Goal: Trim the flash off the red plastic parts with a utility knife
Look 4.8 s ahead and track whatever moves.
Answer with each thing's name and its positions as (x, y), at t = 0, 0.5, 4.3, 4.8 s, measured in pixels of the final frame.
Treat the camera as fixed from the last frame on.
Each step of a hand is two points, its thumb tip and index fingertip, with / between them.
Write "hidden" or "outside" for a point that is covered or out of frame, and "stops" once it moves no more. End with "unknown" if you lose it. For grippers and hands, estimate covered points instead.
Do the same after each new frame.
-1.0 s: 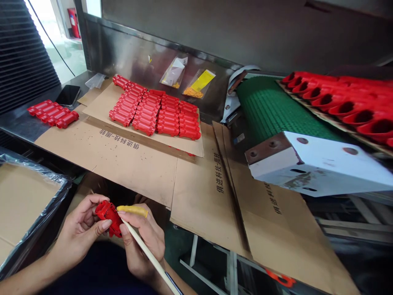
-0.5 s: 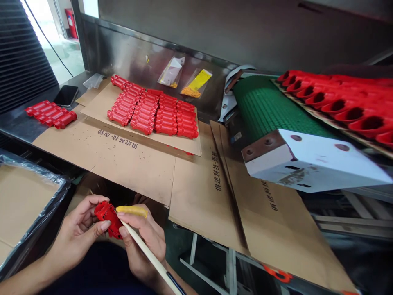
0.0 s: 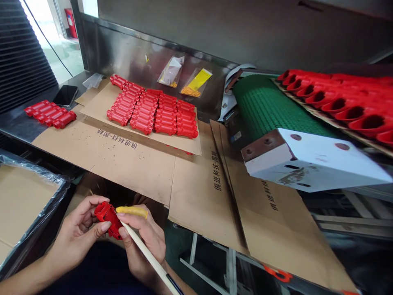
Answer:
cream utility knife: (150, 257) (141, 257) hidden hidden
red plastic part: (109, 219) (105, 214) (74, 122) (74, 122)
left hand: (107, 219)/(106, 202) (108, 214)/(102, 203) (123, 84)/(126, 74) (109, 103)/(112, 96)

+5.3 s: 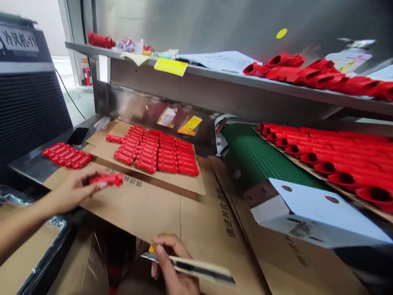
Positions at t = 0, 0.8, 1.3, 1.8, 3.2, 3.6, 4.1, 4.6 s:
cream utility knife: (190, 268) outside outside outside outside outside outside outside
red plastic part: (106, 179) (115, 273) (115, 269) (111, 257) (106, 258) (105, 257) (109, 266) (109, 266)
left hand: (107, 181)/(108, 177) (102, 255)/(94, 275) (107, 250)/(103, 257) (112, 244)/(109, 234) (107, 244)/(107, 232) (105, 244)/(105, 232) (112, 270)/(107, 266) (115, 271)/(109, 267)
right hand: (157, 239)/(150, 241) (134, 273)/(134, 289) (128, 284)/(125, 291) (121, 286)/(118, 277) outside/(118, 293) (142, 277)/(139, 268) (123, 290)/(120, 273) (124, 291)/(121, 276)

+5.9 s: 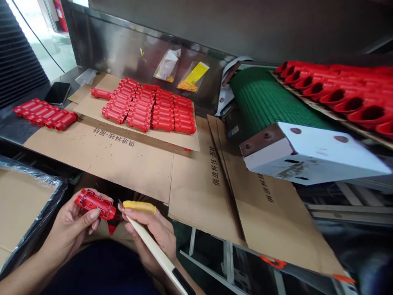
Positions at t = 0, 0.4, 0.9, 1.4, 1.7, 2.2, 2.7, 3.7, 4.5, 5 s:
cream utility knife: (158, 254) (152, 254) (154, 254) (156, 260) (156, 258) (161, 236) (144, 229) (150, 247) (154, 259) (154, 262)
red plastic part: (96, 205) (97, 208) (97, 209) (94, 209) (97, 208) (104, 213) (101, 208) stops
left hand: (99, 206)/(100, 196) (103, 209)/(104, 200) (102, 210)/(103, 202) (100, 210)/(101, 201) (104, 210)/(99, 196) (108, 214)/(100, 189) (103, 210)/(95, 188) (100, 205)/(95, 185) (99, 201)/(102, 180) (98, 203)/(101, 182)
right hand: (128, 224)/(124, 211) (120, 229)/(116, 219) (121, 231)/(118, 221) (123, 233)/(120, 223) (122, 233)/(119, 223) (127, 221)/(125, 213) (143, 245)/(132, 245) (120, 226)/(118, 218) (122, 239)/(115, 230) (120, 235)/(115, 226)

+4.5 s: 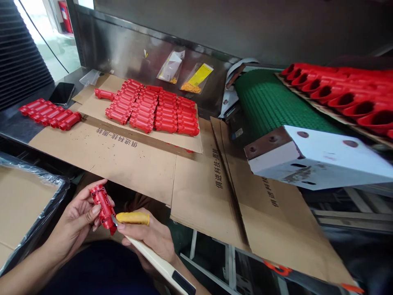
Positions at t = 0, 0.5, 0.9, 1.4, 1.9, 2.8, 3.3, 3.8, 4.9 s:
cream utility knife: (157, 261) (157, 264) (154, 277) (162, 261) (156, 268) (162, 255) (156, 249) (153, 246) (155, 258)
red plastic part: (103, 206) (102, 208) (105, 211) (104, 209) (104, 211) (105, 205) (106, 217) (110, 218) (107, 216)
left hand: (102, 201)/(104, 180) (100, 203)/(103, 182) (103, 204)/(108, 186) (104, 202)/(108, 187) (105, 204)/(108, 188) (102, 201)/(107, 184) (101, 205)/(108, 192) (106, 217)/(103, 199) (105, 215)/(99, 199)
right hand: (124, 239)/(118, 230) (123, 236)/(118, 227) (122, 236)/(120, 236) (127, 239)/(121, 228) (121, 244)/(116, 232) (122, 257)/(118, 245) (129, 226)/(125, 216) (123, 222)/(119, 212) (127, 225)/(120, 216)

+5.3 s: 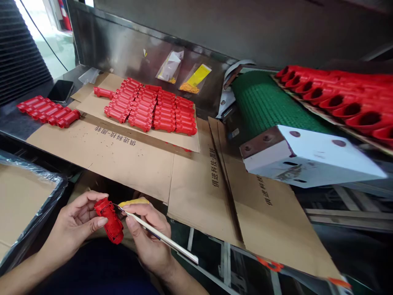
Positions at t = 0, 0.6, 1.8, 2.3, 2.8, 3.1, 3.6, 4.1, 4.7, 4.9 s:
cream utility knife: (158, 234) (153, 246) (182, 229) (169, 210) (174, 207) (165, 193) (156, 219) (156, 226) (158, 228) (158, 230)
red plastic part: (109, 220) (108, 215) (87, 174) (76, 117) (73, 123) stops
red plastic part: (104, 93) (104, 93) (104, 93) (104, 93) (102, 90) (116, 183) (114, 203) stops
left hand: (105, 217)/(105, 196) (107, 214)/(104, 197) (93, 166)/(87, 156) (86, 122)/(73, 109) (98, 97)/(98, 95) (106, 184)/(111, 178) (99, 194)/(99, 205) (105, 192)/(102, 198) (106, 204)/(109, 197) (112, 209)/(108, 196)
right hand: (128, 218)/(124, 211) (122, 221)/(119, 211) (154, 202)/(150, 198) (156, 200)/(151, 197) (156, 192)/(149, 197) (139, 185)/(137, 190) (131, 203)/(130, 214) (125, 210)/(125, 218) (130, 211)/(127, 215) (128, 212)/(126, 216)

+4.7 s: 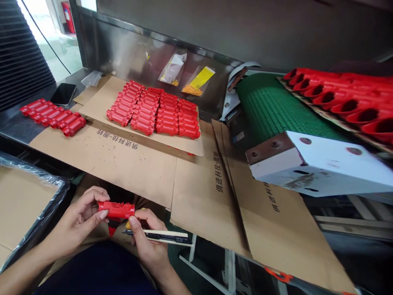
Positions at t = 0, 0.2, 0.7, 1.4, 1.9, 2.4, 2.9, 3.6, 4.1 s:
cream utility knife: (160, 236) (160, 238) (148, 266) (151, 272) (143, 281) (142, 284) (145, 284) (157, 268) (148, 271)
red plastic part: (116, 211) (115, 210) (109, 207) (102, 206) (104, 217) (105, 218) (104, 219) (100, 207) (99, 210)
left hand: (107, 211)/(110, 203) (113, 216)/(109, 202) (108, 201)/(106, 191) (102, 197)/(103, 185) (110, 198)/(121, 197) (110, 200)/(121, 198) (111, 201)/(120, 199) (97, 203)/(90, 193) (100, 210)/(90, 201)
right hand: (131, 217)/(128, 222) (130, 219)/(127, 223) (121, 225)/(116, 222) (121, 241)/(113, 233) (108, 256)/(100, 248) (108, 259)/(101, 251) (111, 260)/(102, 255) (127, 239)/(122, 231) (126, 236)/(120, 227)

